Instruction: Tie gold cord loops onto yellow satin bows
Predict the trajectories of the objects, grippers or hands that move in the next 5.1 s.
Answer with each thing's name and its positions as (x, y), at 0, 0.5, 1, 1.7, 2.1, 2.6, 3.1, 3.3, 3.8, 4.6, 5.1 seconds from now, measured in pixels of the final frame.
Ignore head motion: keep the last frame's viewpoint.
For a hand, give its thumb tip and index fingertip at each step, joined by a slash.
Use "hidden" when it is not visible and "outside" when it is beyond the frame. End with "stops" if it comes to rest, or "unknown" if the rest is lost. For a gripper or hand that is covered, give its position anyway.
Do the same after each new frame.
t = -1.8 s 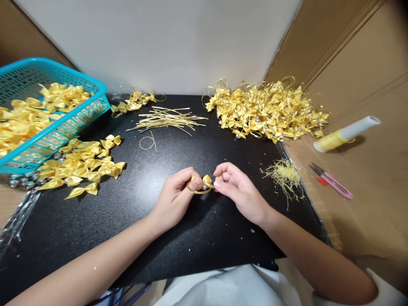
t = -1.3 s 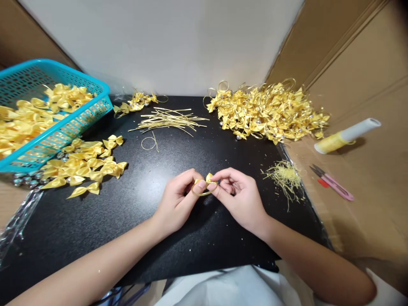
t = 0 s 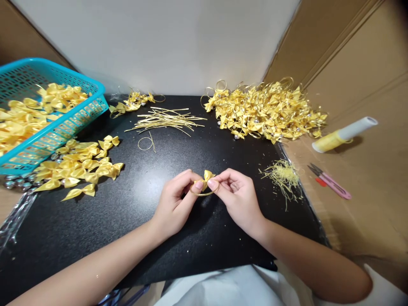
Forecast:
yellow satin bow with bell and gold cord loop: (207, 178) (206, 179) (197, 173) (188, 168) (194, 168) (206, 182) (209, 184) stops
left hand: (203, 183)/(205, 193) (208, 185)/(203, 195) (192, 174)/(188, 187) (188, 169)/(183, 177) (189, 173)/(191, 177) (203, 187)/(198, 195) (205, 193)/(203, 202) (205, 194)/(205, 203) (206, 195)/(206, 203) (208, 193)/(200, 205) (207, 191)/(201, 204)
right hand: (207, 181)/(212, 187) (208, 181)/(213, 189) (229, 168)/(224, 175) (237, 158)/(236, 164) (213, 177)/(214, 184) (211, 177)/(207, 180) (213, 187)/(215, 190) (210, 190)/(213, 192) (209, 189)/(213, 193) (209, 188)/(216, 195) (210, 186)/(217, 193)

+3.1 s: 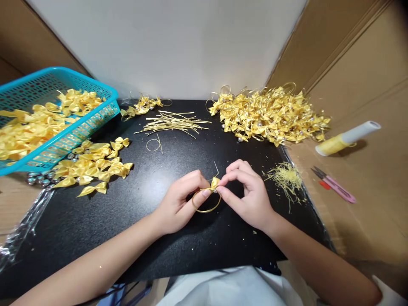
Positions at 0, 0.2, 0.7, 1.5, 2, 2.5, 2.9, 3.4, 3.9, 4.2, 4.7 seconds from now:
yellow satin bow with bell and gold cord loop: (214, 184) (213, 184) (213, 184) (214, 185) (214, 185) (213, 185) (207, 180) (213, 187) (210, 183) (205, 174) (200, 168)
left hand: (210, 192)/(208, 201) (211, 193)/(210, 202) (211, 194)/(211, 201) (214, 192)/(206, 204) (212, 190)/(206, 203) (212, 188)/(205, 202) (205, 179)/(199, 191) (208, 189)/(203, 201) (207, 181)/(206, 195) (201, 175)/(201, 183) (196, 172)/(194, 180)
right hand: (218, 187)/(220, 189) (215, 189)/(218, 191) (214, 189)/(218, 192) (214, 187)/(221, 194) (215, 185)/(222, 193) (214, 185)/(219, 191) (215, 192)/(212, 181) (212, 177)/(203, 180) (251, 150)/(254, 155) (240, 154)/(243, 165) (233, 163)/(240, 174)

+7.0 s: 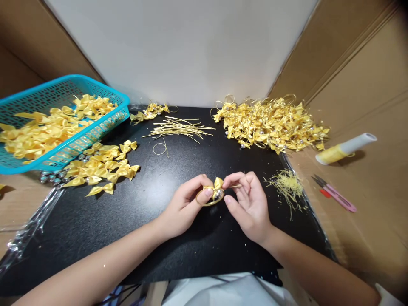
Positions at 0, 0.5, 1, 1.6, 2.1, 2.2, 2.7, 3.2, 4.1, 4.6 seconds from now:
left hand: (213, 190)/(212, 200) (212, 186)/(214, 196) (213, 184)/(210, 195) (215, 186)/(214, 195) (214, 184)/(211, 195) (213, 185)/(211, 196) (213, 190)/(212, 196) (211, 186)/(210, 192) stops
right hand: (225, 197)/(244, 197) (219, 196)/(245, 201) (217, 196)/(243, 199) (217, 194)/(244, 197) (220, 193)/(245, 199) (222, 191)/(246, 198) (222, 193)/(245, 197) (216, 195)/(232, 195) (212, 198)/(233, 192) (211, 202)/(233, 190)

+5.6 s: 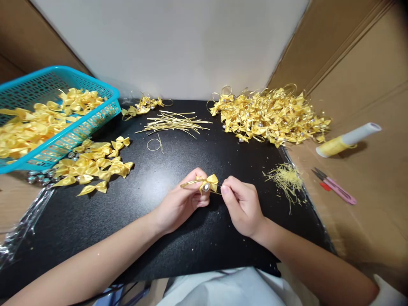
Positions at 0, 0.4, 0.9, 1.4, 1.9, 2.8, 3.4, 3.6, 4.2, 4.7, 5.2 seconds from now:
yellow satin bow with bell and gold cord loop: (209, 184) (209, 185) (210, 187) (210, 189) (210, 190) (211, 190) (211, 190) (211, 190) (212, 192) (210, 195) (210, 196)
left hand: (208, 181)/(203, 189) (207, 182)/(204, 191) (209, 184)/(205, 191) (208, 183)/(205, 192) (209, 184)/(205, 193) (210, 185)/(206, 194) (212, 186)/(207, 194) (212, 187)/(208, 195) (210, 186)/(207, 196) (211, 190)/(205, 198) (211, 191)/(205, 199)
right hand: (223, 187)/(231, 204) (221, 189)/(227, 205) (221, 190)/(226, 205) (220, 192)/(233, 207) (221, 192)/(233, 208) (221, 191)/(232, 206) (219, 191)/(230, 208) (218, 192)/(227, 207) (220, 193)/(232, 208) (219, 198)/(232, 213) (219, 198)/(232, 213)

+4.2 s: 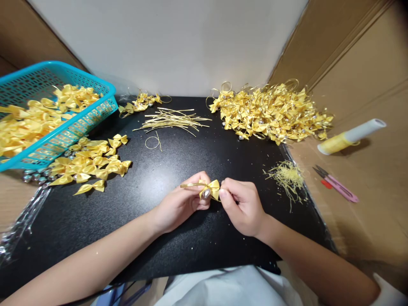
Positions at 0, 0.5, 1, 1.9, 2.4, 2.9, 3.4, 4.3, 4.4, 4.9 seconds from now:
yellow satin bow with bell and gold cord loop: (211, 190) (210, 194) (209, 195) (210, 195) (211, 194) (209, 191) (203, 177) (208, 180) (206, 177) (204, 175)
left hand: (210, 185)/(206, 195) (210, 189)/(205, 197) (210, 190)/(204, 198) (213, 189)/(206, 199) (212, 190)/(204, 200) (211, 187)/(204, 198) (204, 175)/(199, 189) (208, 180)/(204, 193) (206, 177)/(201, 190) (203, 174)/(199, 185)
right hand: (220, 191)/(231, 208) (218, 197)/(231, 212) (218, 197)/(232, 213) (218, 195)/(232, 211) (217, 195)/(232, 209) (213, 193)/(218, 207) (214, 187)/(211, 185) (220, 181)/(213, 185) (229, 176)/(222, 180) (262, 156)/(260, 160)

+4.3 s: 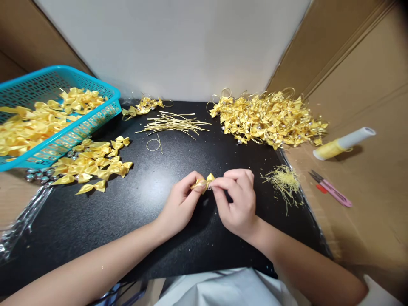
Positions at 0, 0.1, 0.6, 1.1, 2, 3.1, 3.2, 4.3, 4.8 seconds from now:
left hand: (207, 182)/(203, 195) (205, 179)/(201, 192) (202, 177)/(198, 187) (204, 177)/(199, 190) (211, 186)/(209, 181) (207, 190)/(211, 189) (207, 189)/(211, 189) (210, 191)/(213, 189) (207, 188)/(205, 186)
right hand: (218, 184)/(212, 187) (227, 179)/(221, 182) (258, 160)/(257, 164) (273, 152)/(274, 156) (231, 177)/(227, 179) (212, 187)/(214, 189) (212, 187)/(214, 189) (212, 185)/(215, 189) (213, 184)/(215, 186)

